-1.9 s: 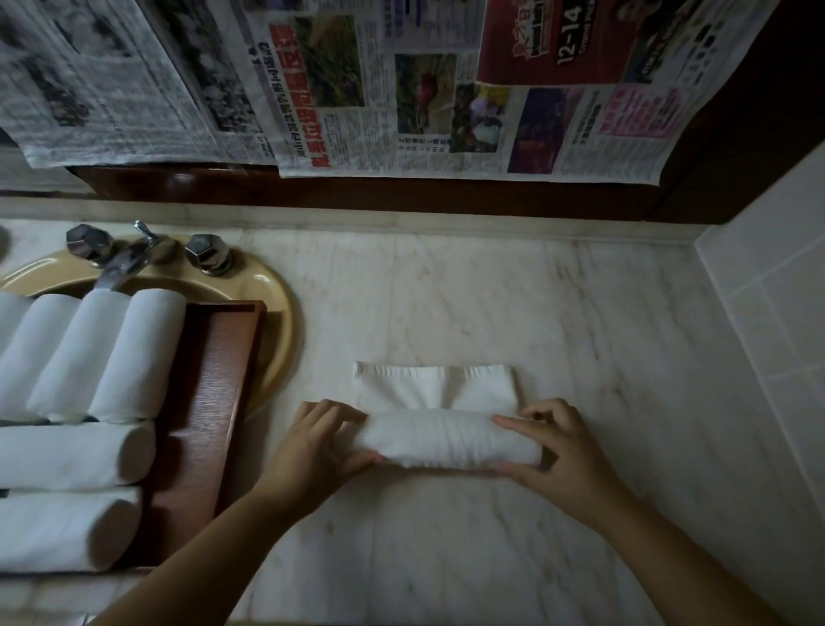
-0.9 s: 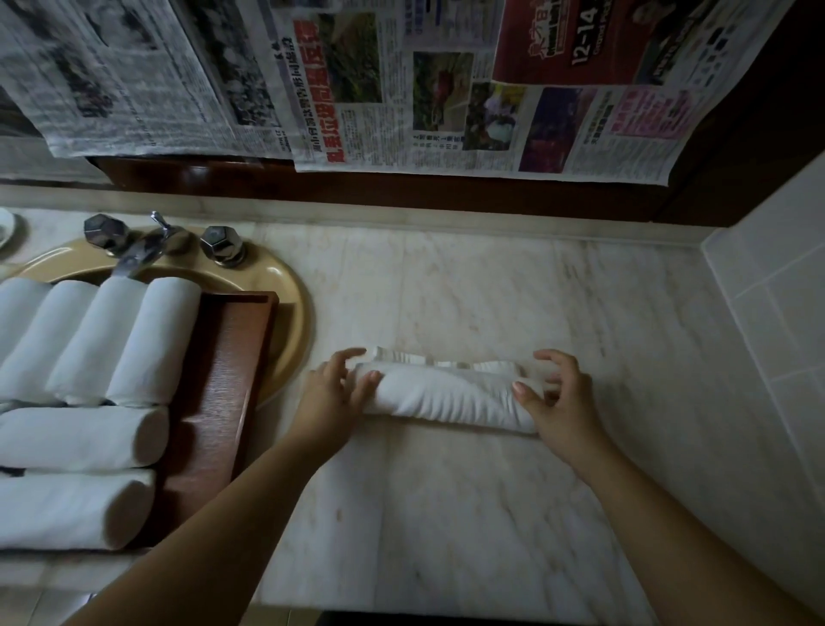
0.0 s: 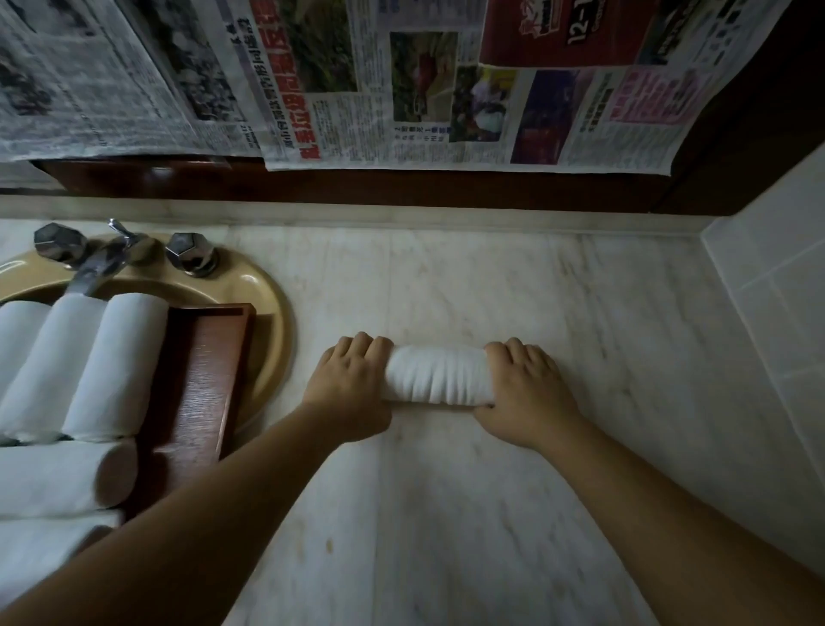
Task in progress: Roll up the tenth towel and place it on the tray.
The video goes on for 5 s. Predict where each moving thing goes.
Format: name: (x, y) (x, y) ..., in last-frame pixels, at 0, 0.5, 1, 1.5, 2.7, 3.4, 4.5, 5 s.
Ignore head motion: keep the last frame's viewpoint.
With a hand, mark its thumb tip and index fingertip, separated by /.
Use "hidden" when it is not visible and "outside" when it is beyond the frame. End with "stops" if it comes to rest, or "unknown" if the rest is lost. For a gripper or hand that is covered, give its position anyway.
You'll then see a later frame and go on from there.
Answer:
long white rolled towel: (438, 374) (437, 378) (441, 415) (437, 397) (434, 411) (445, 407) (428, 431) (367, 484)
left hand: (387, 406)/(386, 356) (380, 394)/(383, 354) (421, 445)/(415, 379) (428, 419)/(401, 372) (389, 411)/(378, 373) (443, 441)/(414, 379) (382, 470)/(362, 413) (321, 591)/(279, 493)
right hand: (480, 409)/(493, 365) (494, 405)/(485, 365) (485, 437)/(467, 381) (452, 425)/(468, 376) (470, 428)/(473, 374) (462, 437)/(473, 379) (485, 456)/(472, 392) (453, 468)/(429, 398)

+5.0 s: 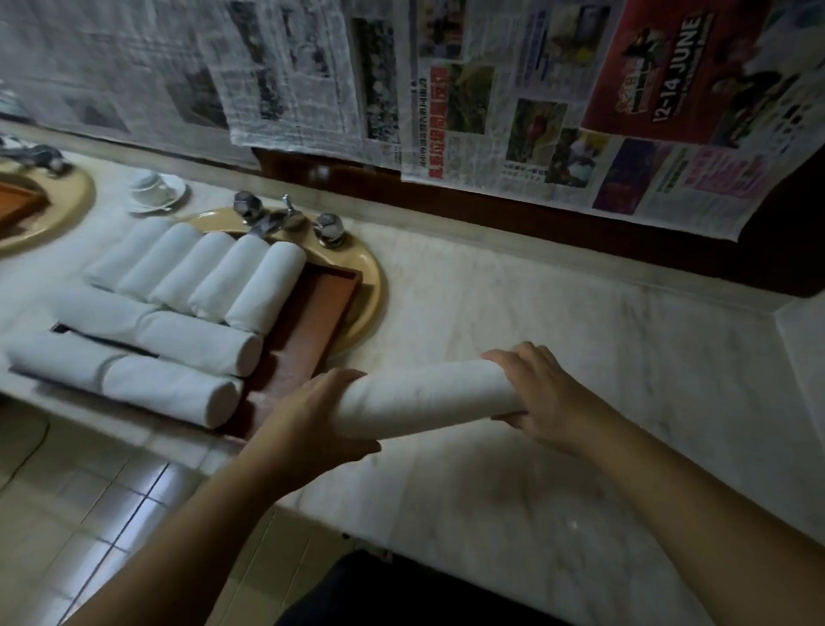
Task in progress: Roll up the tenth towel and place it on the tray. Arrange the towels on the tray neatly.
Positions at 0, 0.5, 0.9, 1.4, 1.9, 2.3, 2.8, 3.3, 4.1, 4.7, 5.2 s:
long white rolled towel: (425, 398) (305, 376) (274, 346) (286, 326) (280, 323) (279, 314) (283, 334) (295, 334) (589, 387) (705, 388) (713, 382)
dark brown wooden tray: (200, 329) (200, 329) (200, 329) (200, 329) (200, 329) (200, 329) (204, 333) (226, 349) (466, 398) (561, 426) (566, 431)
white rolled towel: (126, 253) (126, 253) (126, 253) (126, 253) (126, 253) (126, 253) (126, 253) (135, 254) (352, 306) (445, 360) (454, 372)
white rolled towel: (159, 261) (159, 261) (159, 261) (159, 261) (159, 261) (159, 261) (159, 261) (164, 263) (397, 316) (489, 361) (497, 368)
white rolled towel: (192, 271) (192, 271) (192, 271) (192, 271) (192, 271) (192, 271) (192, 271) (195, 270) (444, 324) (540, 360) (547, 362)
white rolled towel: (228, 278) (228, 278) (228, 278) (228, 278) (228, 278) (228, 278) (228, 278) (221, 271) (489, 326) (586, 353) (593, 354)
white rolled towel: (267, 287) (267, 287) (267, 287) (267, 287) (267, 287) (267, 287) (267, 287) (274, 288) (536, 337) (625, 353) (632, 350)
white rolled towel: (103, 314) (103, 314) (103, 314) (103, 314) (103, 314) (103, 314) (103, 314) (112, 316) (378, 396) (495, 438) (504, 448)
white rolled towel: (200, 343) (200, 343) (200, 343) (200, 343) (200, 343) (200, 343) (200, 343) (211, 345) (504, 417) (624, 434) (636, 434)
white rolled towel: (62, 360) (62, 360) (62, 360) (62, 360) (62, 360) (62, 360) (62, 360) (68, 359) (366, 455) (511, 503) (534, 511)
white rolled towel: (171, 390) (171, 390) (171, 390) (171, 390) (171, 390) (171, 390) (171, 390) (187, 398) (506, 486) (653, 500) (671, 496)
left hand: (377, 454)/(366, 378) (268, 438)/(237, 377) (244, 425)/(214, 365) (251, 418)/(247, 363) (270, 422)/(252, 368) (282, 408)/(258, 372) (51, 249)/(37, 284) (93, 255)/(84, 292) (328, 321)/(334, 362) (459, 380)/(421, 418) (464, 320)/(411, 325)
right hand: (492, 415)/(486, 355) (381, 375)/(366, 320) (347, 320)/(310, 278) (334, 277)/(326, 259) (298, 290)/(333, 267) (286, 297)/(334, 290) (268, 293)/(342, 313) (288, 297)/(344, 330) (567, 365)/(593, 385) (656, 366)/(689, 384) (736, 465)/(795, 515)

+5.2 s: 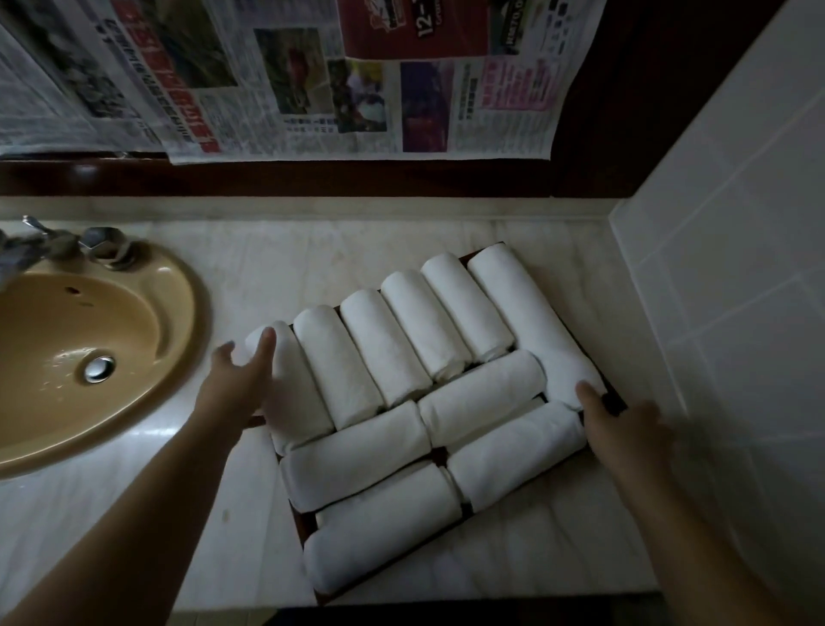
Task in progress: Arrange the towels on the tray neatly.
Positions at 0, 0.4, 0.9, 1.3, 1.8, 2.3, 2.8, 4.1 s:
long white rolled towel: (538, 325) (524, 274) (524, 258) (536, 245) (536, 239) (535, 230) (534, 218) (534, 218)
dark brown wooden tray: (432, 403) (451, 386) (476, 378) (535, 371) (561, 367) (562, 361) (561, 359) (556, 353)
white rolled towel: (290, 387) (335, 418) (380, 440) (482, 471) (523, 471) (535, 460) (537, 468) (536, 431)
white rolled towel: (338, 367) (365, 374) (402, 387) (485, 411) (519, 413) (529, 405) (530, 412) (533, 378)
white rolled towel: (384, 346) (404, 340) (432, 347) (501, 363) (535, 368) (541, 367) (550, 351) (550, 351)
white rolled towel: (425, 325) (430, 308) (447, 307) (494, 315) (514, 320) (518, 315) (518, 298) (518, 298)
white rolled towel: (468, 306) (461, 280) (469, 274) (497, 275) (511, 277) (511, 273) (510, 259) (510, 259)
white rolled towel: (357, 456) (419, 452) (475, 450) (590, 447) (621, 424) (628, 402) (638, 400) (620, 390)
white rolled towel: (481, 398) (506, 355) (532, 338) (583, 317) (602, 309) (599, 296) (595, 283) (595, 283)
white rolled towel: (383, 527) (474, 506) (535, 487) (668, 472) (701, 423) (702, 407) (698, 414) (677, 384)
white rolled towel: (517, 454) (550, 395) (586, 365) (638, 326) (659, 310) (655, 294) (648, 280) (648, 280)
left hand: (277, 329)/(232, 345) (330, 367)/(285, 383) (365, 361)/(328, 384) (470, 499)/(418, 440) (502, 506)/(452, 461) (510, 496)/(464, 462) (510, 497)/(463, 465) (519, 454)/(504, 379)
right hand: (579, 391)/(635, 416) (574, 332)/(626, 324) (581, 330)/(614, 316) (602, 369)/(632, 334) (583, 477)/(627, 402) (591, 432)/(619, 376) (546, 453)/(566, 386) (625, 417)/(648, 381)

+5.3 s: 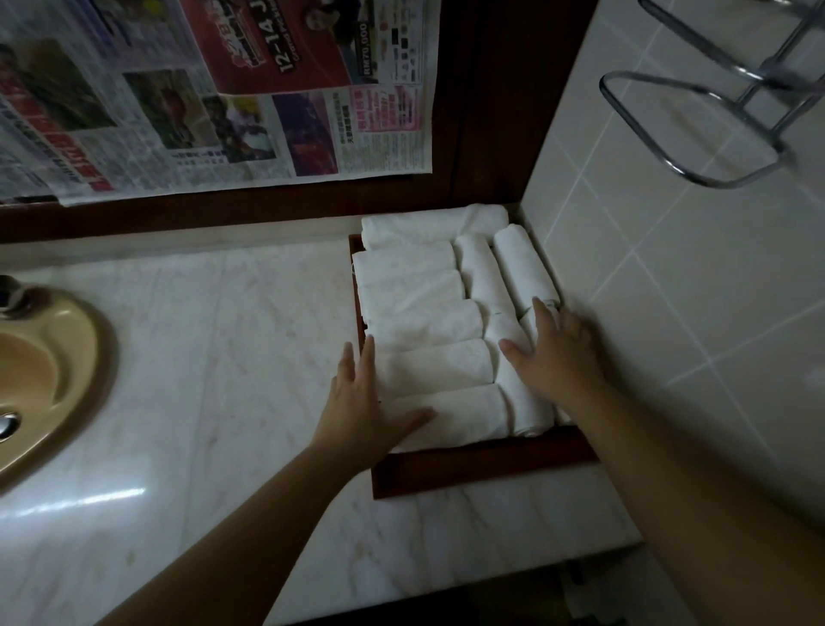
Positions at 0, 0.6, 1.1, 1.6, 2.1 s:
white rolled towel: (557, 361) (562, 380) stops
left hand: (437, 408)/(367, 333) (430, 365)/(371, 318) (414, 307)/(366, 283) (388, 276)/(344, 268) (412, 282)/(374, 267)
right hand: (502, 341)/(540, 302) (494, 305)/(515, 280) (483, 281)/(503, 262) (479, 275)/(532, 245) (477, 277)/(521, 250)

